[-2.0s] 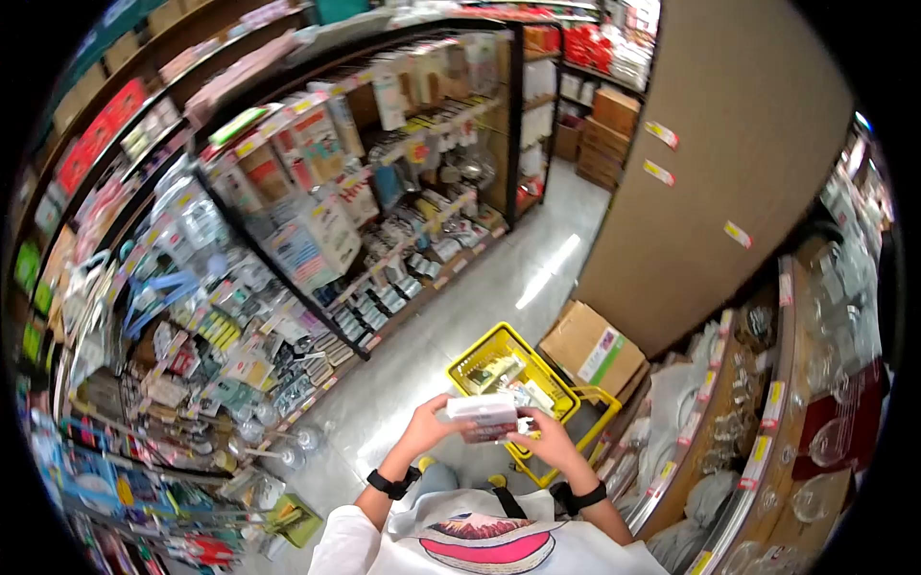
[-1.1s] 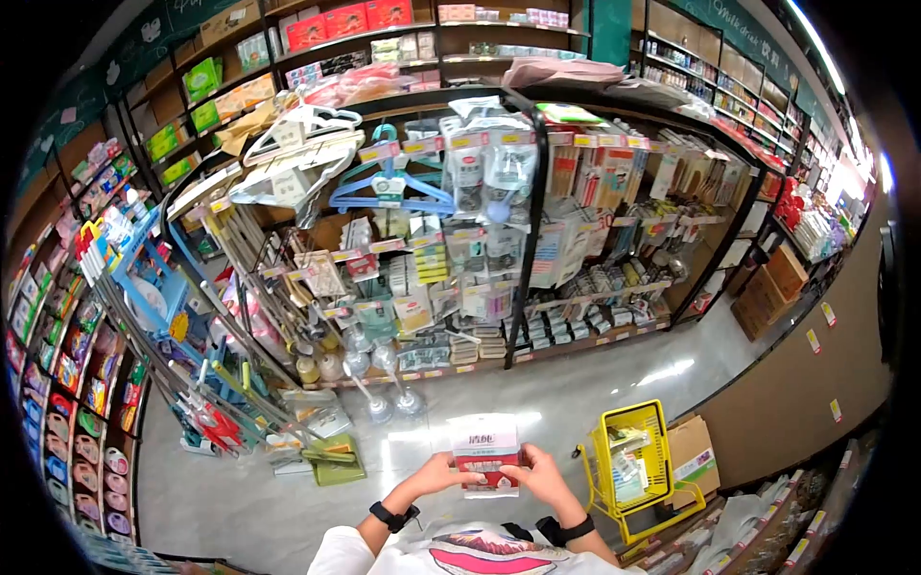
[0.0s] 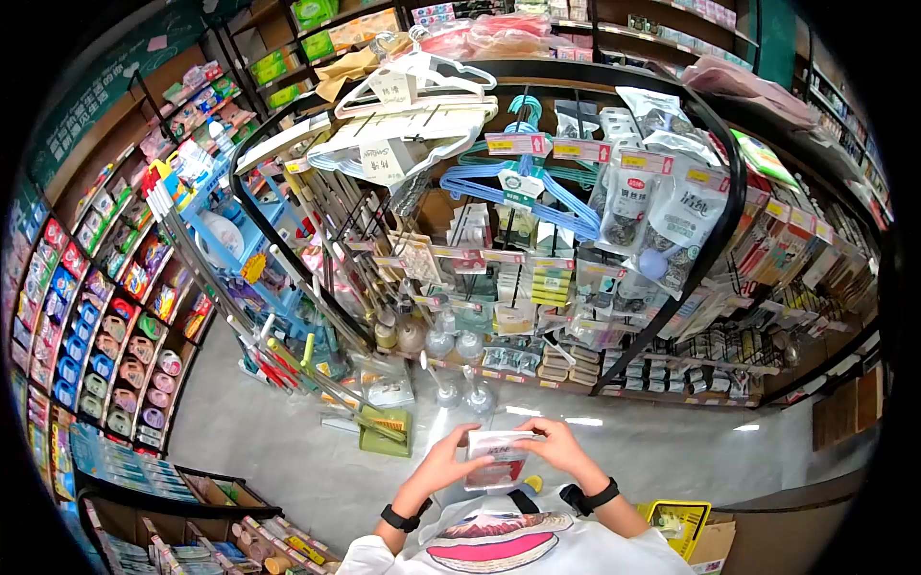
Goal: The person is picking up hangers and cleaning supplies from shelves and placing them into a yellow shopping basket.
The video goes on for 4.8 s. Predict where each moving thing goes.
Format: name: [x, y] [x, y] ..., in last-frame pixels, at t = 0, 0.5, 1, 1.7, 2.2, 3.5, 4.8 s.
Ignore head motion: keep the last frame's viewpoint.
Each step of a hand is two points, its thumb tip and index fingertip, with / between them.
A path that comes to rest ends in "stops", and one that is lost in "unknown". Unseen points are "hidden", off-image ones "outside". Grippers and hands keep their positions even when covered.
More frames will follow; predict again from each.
red and white cleaning cloth packet: [497, 459] [504, 409] [471, 336] [463, 314] hidden hidden [471, 255]
left hand: [487, 454]/[478, 432] [494, 374]/[493, 367] [456, 298]/[462, 289] [446, 281]/[449, 284] [427, 302]/[431, 302] [436, 282]/[442, 282] [403, 410]/[398, 414]
right hand: [517, 442]/[517, 430] [524, 379]/[524, 369] [480, 301]/[477, 302] [471, 282]/[475, 283] [469, 280]/[469, 274] [478, 243]/[464, 216] [554, 388]/[556, 395]

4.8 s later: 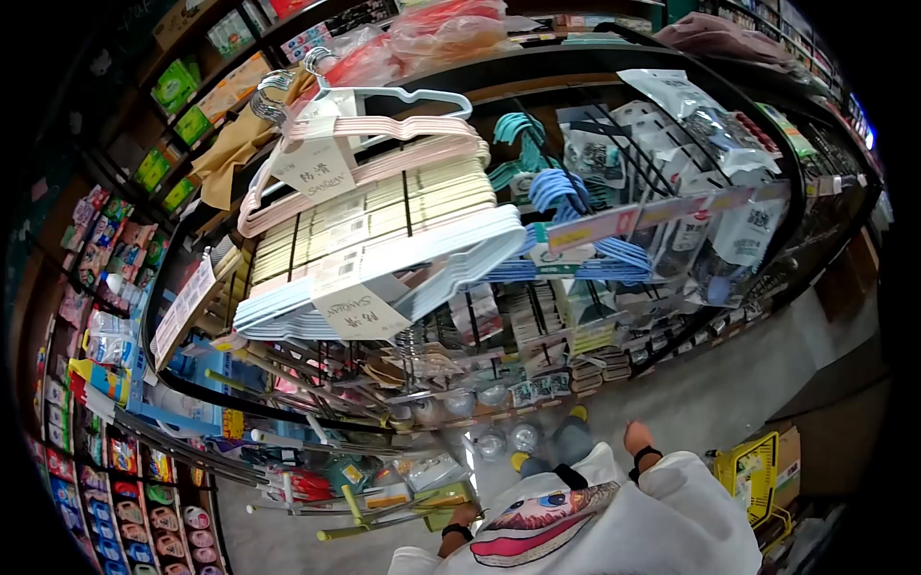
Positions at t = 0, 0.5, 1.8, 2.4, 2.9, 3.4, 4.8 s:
left hand: [479, 504]/[476, 508] [514, 523]/[511, 519] outside outside outside [700, 563]/[698, 559] [739, 461]/[736, 462]
right hand: [627, 424]/[629, 428] [655, 435]/[655, 437] outside outside outside outside [734, 469]/[728, 470]

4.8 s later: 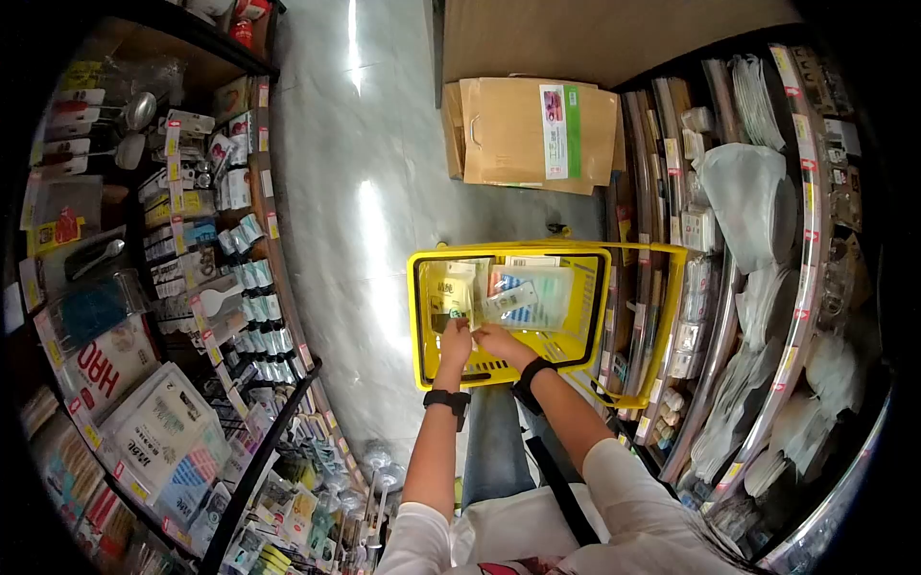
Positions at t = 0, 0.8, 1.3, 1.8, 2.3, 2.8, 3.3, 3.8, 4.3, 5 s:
yellow and white scouring pad packet: [453, 296] [452, 307] [520, 354] outside outside outside outside outside outside outside
left hand: [463, 321]/[463, 315] [462, 333]/[459, 329] [485, 387]/[481, 373] outside/[565, 565] outside outside outside outside outside outside
right hand: [474, 331]/[472, 331] [462, 331]/[454, 324] [550, 373]/[544, 370] [636, 558]/[629, 560] outside outside outside outside outside outside

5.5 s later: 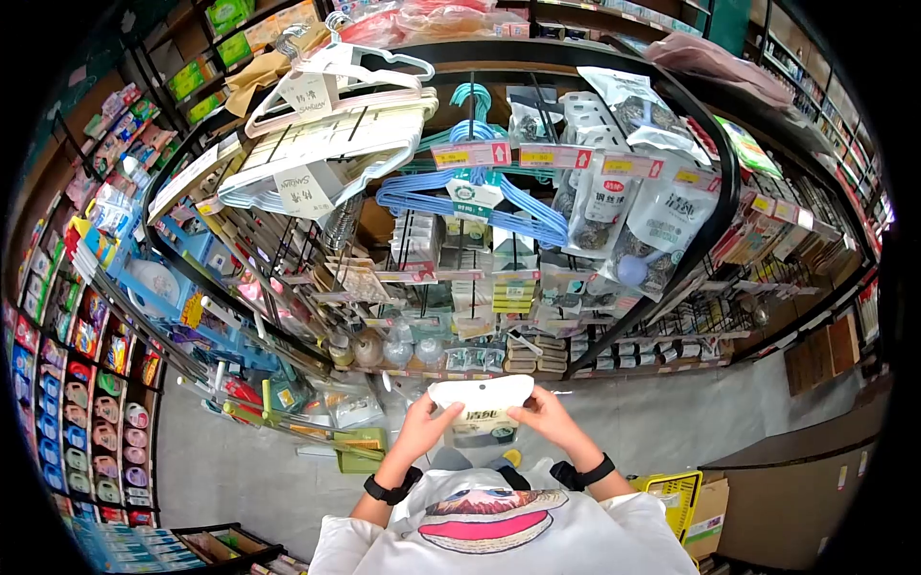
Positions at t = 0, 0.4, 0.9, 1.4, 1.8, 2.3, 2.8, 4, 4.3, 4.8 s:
yellow and white scouring pad packet: [481, 408] [459, 376] [448, 349] [462, 328] [461, 308] [452, 294] [447, 282] hidden hidden hidden
left hand: [459, 403]/[457, 389] [446, 378]/[443, 364] [433, 343]/[435, 339] [433, 326]/[432, 313] [439, 307]/[439, 303] [426, 287]/[431, 285] [421, 282]/[421, 279] [431, 299]/[435, 294] [422, 305]/[428, 301] [367, 348]/[374, 346]
right hand: [508, 407]/[507, 385] [471, 377]/[476, 367] [458, 361]/[465, 346] [479, 326]/[483, 320] [485, 300]/[484, 303] [479, 300]/[478, 283] [477, 295]/[477, 267] [465, 277]/[479, 268] [464, 288]/[471, 279] [465, 286]/[470, 289]

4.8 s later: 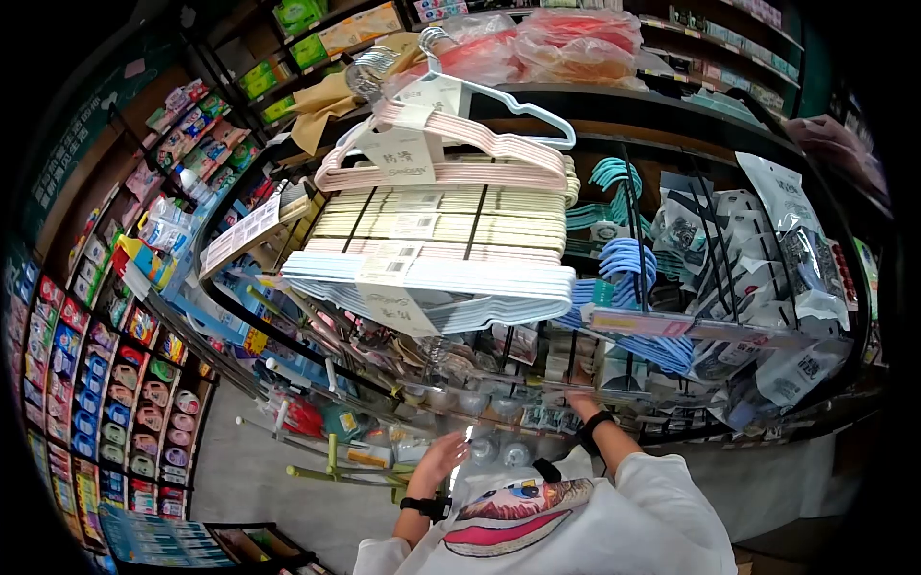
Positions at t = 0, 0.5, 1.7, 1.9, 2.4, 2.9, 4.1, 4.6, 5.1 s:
left hand: [455, 434]/[461, 430] [457, 478]/[461, 482] outside outside outside outside outside outside outside
right hand: [564, 372]/[569, 375] [607, 475]/[608, 483] outside outside outside outside outside outside outside

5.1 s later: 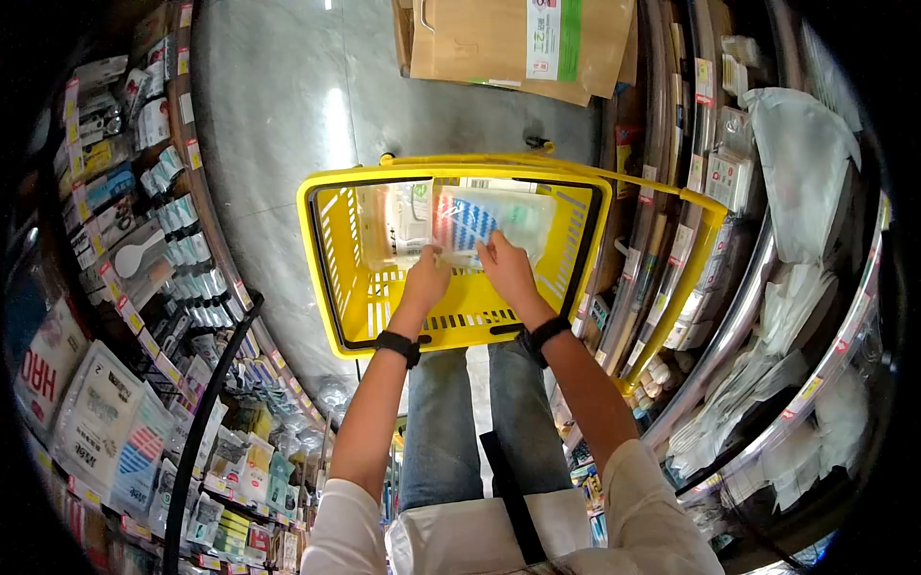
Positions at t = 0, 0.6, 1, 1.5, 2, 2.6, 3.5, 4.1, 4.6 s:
long clear packaged brush: [458, 259] [497, 386] outside outside outside outside outside outside outside
left hand: [447, 265]/[436, 244] [490, 420]/[455, 362] outside outside outside outside outside outside outside
right hand: [480, 246]/[491, 245] [542, 431]/[556, 432] outside outside outside outside outside outside outside

